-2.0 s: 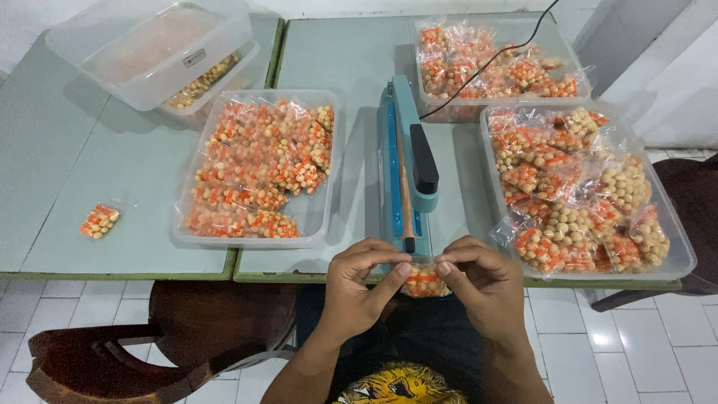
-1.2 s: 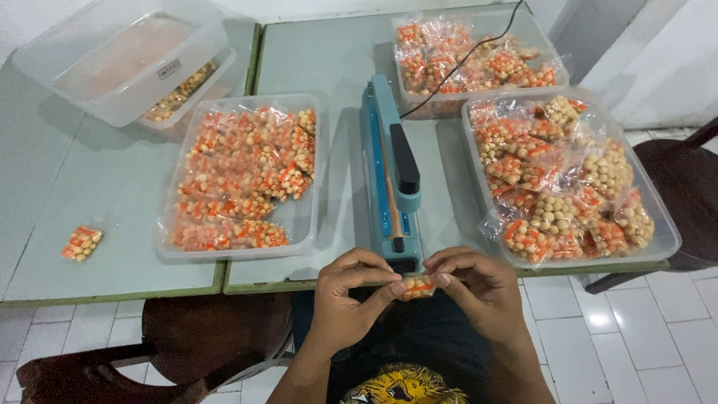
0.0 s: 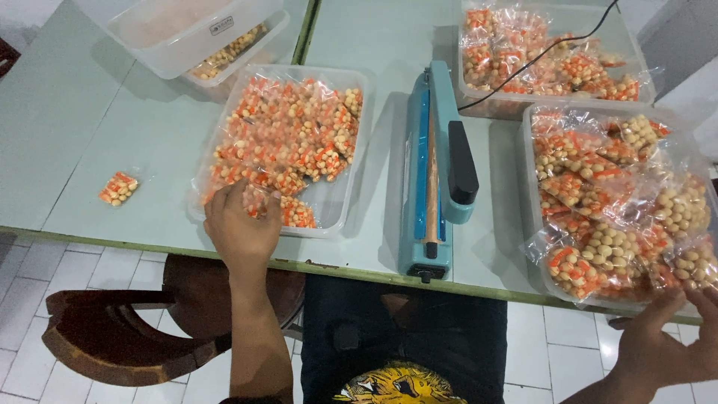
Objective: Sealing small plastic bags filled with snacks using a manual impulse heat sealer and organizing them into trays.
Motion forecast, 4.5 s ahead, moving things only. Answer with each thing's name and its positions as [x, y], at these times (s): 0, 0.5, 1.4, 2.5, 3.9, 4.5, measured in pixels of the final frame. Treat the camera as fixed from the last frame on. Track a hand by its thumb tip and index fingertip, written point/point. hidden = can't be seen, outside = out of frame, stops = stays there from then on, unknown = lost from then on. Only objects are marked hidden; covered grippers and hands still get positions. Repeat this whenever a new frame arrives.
small clear snack bag: [696, 267] outside stops
small clear snack bag: [267, 206] [279, 204] [427, 296] [434, 299] [416, 200] [416, 198]
left hand: [274, 195]/[244, 182] [272, 201]/[268, 196] [436, 286]/[434, 257] [431, 277]/[433, 278] [404, 191]/[404, 192] [406, 188]/[405, 189]
right hand: [688, 283]/[691, 289] [671, 289]/[668, 290] [437, 287]/[438, 282] [447, 296]/[445, 283] [535, 183]/[531, 165] [487, 214]/[469, 199]

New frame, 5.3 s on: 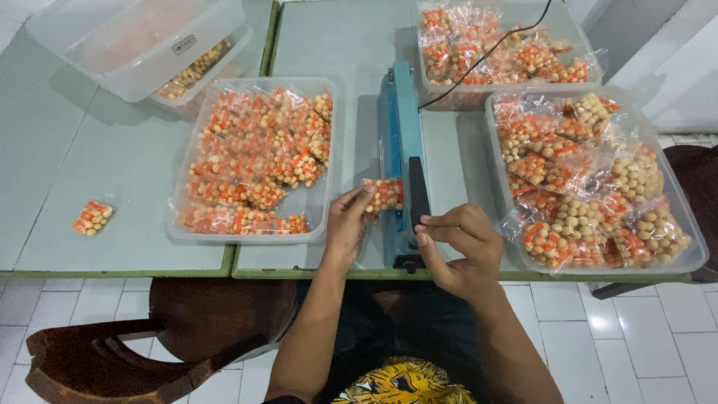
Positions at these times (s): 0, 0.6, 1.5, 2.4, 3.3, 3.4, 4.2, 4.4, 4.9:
small clear snack bag: [385, 194] [385, 195] [386, 195] [387, 196] [388, 195] [388, 195] [390, 220] [394, 253] [405, 284]
blue heat sealer arm with black handle: [412, 160] [412, 165] [413, 165] [417, 143] [419, 137] stops
left hand: [375, 186]/[375, 187] [378, 185]/[377, 187] [379, 185]/[376, 186] [376, 185]/[375, 188] [376, 186]/[376, 188] [378, 187]/[377, 187] [388, 226]/[377, 211] [390, 270]/[378, 239] [403, 265]/[410, 260]
right hand: [418, 231]/[413, 234] [417, 236]/[416, 241] [419, 238]/[418, 243] [432, 200]/[422, 191] [422, 196]/[422, 201] [420, 196]/[420, 199] [420, 220]/[416, 220] [423, 242]/[414, 239] [424, 265]/[415, 262]

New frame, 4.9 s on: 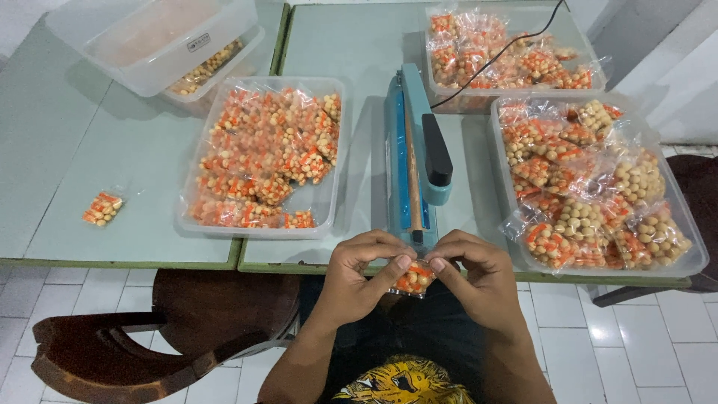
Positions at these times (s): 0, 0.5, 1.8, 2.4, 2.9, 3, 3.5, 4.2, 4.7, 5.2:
small clear snack bag: [413, 276] [414, 270] [621, 244] [614, 232] [622, 238] stops
small clear snack bag: [298, 220] [298, 220] [298, 220] [298, 220] [282, 201] [293, 194] [412, 280] [419, 277] [421, 283] [420, 273]
left hand: [411, 257]/[418, 254] [411, 252]/[408, 247] [320, 224]/[313, 226] [274, 219]/[253, 212] [275, 204]/[276, 191] [281, 198]/[286, 193] [394, 277]/[411, 281] [418, 268]/[419, 265] [426, 274]/[425, 270] [410, 262]/[419, 262]
right hand: [431, 259]/[422, 255] [436, 257]/[427, 254] [603, 230]/[610, 232] [618, 234]/[618, 236] [621, 243]/[619, 248] [597, 246]/[593, 249] [390, 290]/[386, 252] [425, 265]/[421, 266] [426, 272]/[431, 253] [441, 266]/[442, 258]

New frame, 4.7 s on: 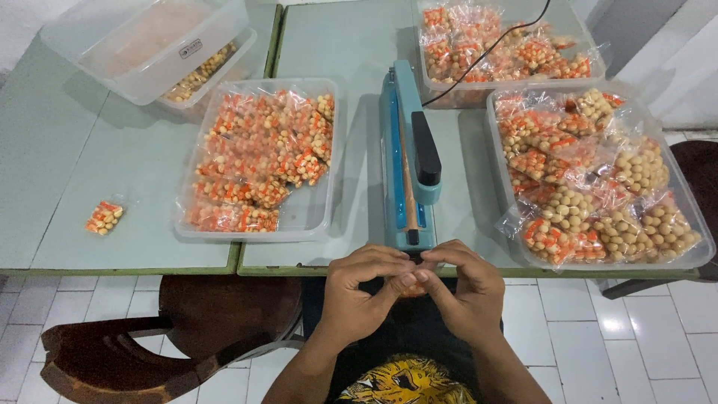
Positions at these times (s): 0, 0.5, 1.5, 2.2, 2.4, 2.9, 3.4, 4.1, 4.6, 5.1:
small clear snack bag: [413, 285] [412, 274] [383, 293] [396, 271] [385, 244] [391, 204] [388, 194] stops
blue heat sealer arm with black handle: [418, 134] [418, 134] [418, 134] [418, 134] [418, 134] [418, 134] [418, 134] [412, 135] [409, 154] [410, 162]
left hand: [416, 275]/[415, 272] [400, 264]/[410, 263] [377, 271]/[379, 279] [388, 251]/[390, 241] [367, 237]/[370, 216] [376, 201]/[374, 192] [375, 188]/[368, 182] stops
right hand: [417, 273]/[423, 254] [433, 266]/[433, 258] [393, 280]/[392, 280] [399, 258]/[394, 255] [393, 236]/[389, 234] [425, 186]/[426, 189] [445, 172]/[444, 171] [431, 184]/[419, 169] [424, 229]/[411, 221] [424, 239]/[410, 229]

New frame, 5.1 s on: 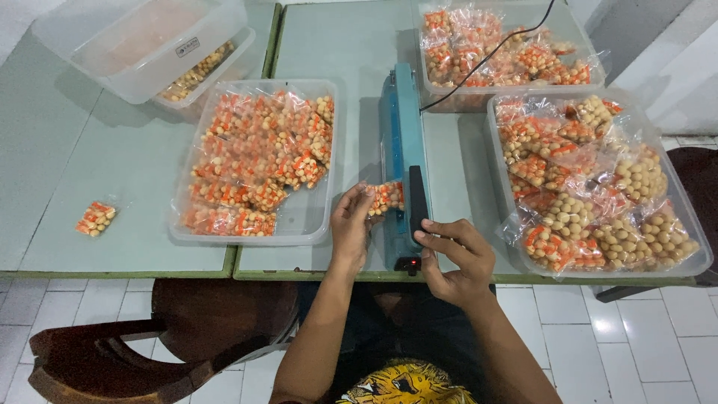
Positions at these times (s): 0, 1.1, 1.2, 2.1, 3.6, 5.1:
small clear snack bag: [386, 198] [386, 198] [386, 197] [387, 200] [391, 211] [446, 297]
blue heat sealer arm with black handle: [412, 167] [412, 166] [412, 166] [420, 142] stops
left hand: [374, 190]/[366, 184] [374, 189]/[372, 186] [375, 190]/[372, 186] [378, 193]/[374, 187] [383, 214]/[373, 198] [428, 291]/[425, 285]
right hand: [425, 245]/[411, 236] [426, 244]/[414, 235] [427, 245]/[415, 236] [481, 195]/[476, 164] [422, 212]/[419, 205] [453, 296]/[457, 290]

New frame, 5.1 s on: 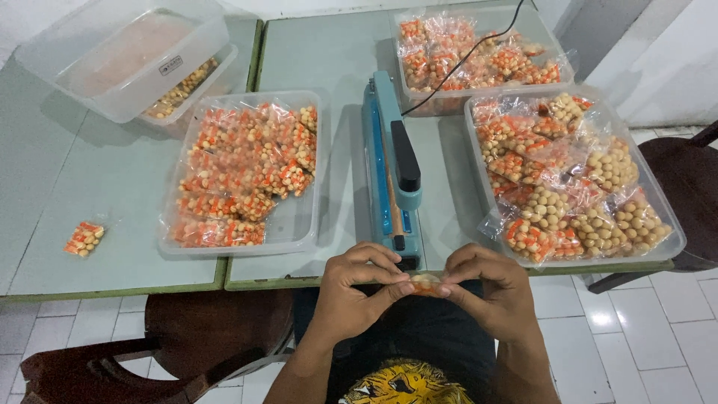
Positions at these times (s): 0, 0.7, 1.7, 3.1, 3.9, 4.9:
small clear snack bag: [425, 285] [620, 245] [638, 127] [597, 105] stops
small clear snack bag: [249, 233] [249, 233] [243, 216] [428, 283] [415, 267] [381, 252]
left hand: [414, 285]/[410, 279] [286, 234]/[285, 231] [246, 199]/[239, 196] [427, 270]/[411, 277] [406, 248]/[412, 249] [366, 255]/[371, 238]
right hand: [438, 289]/[442, 283] [617, 218]/[611, 228] [636, 131]/[653, 119] [430, 306]/[432, 261] [440, 248]/[434, 244] [406, 228]/[400, 229]

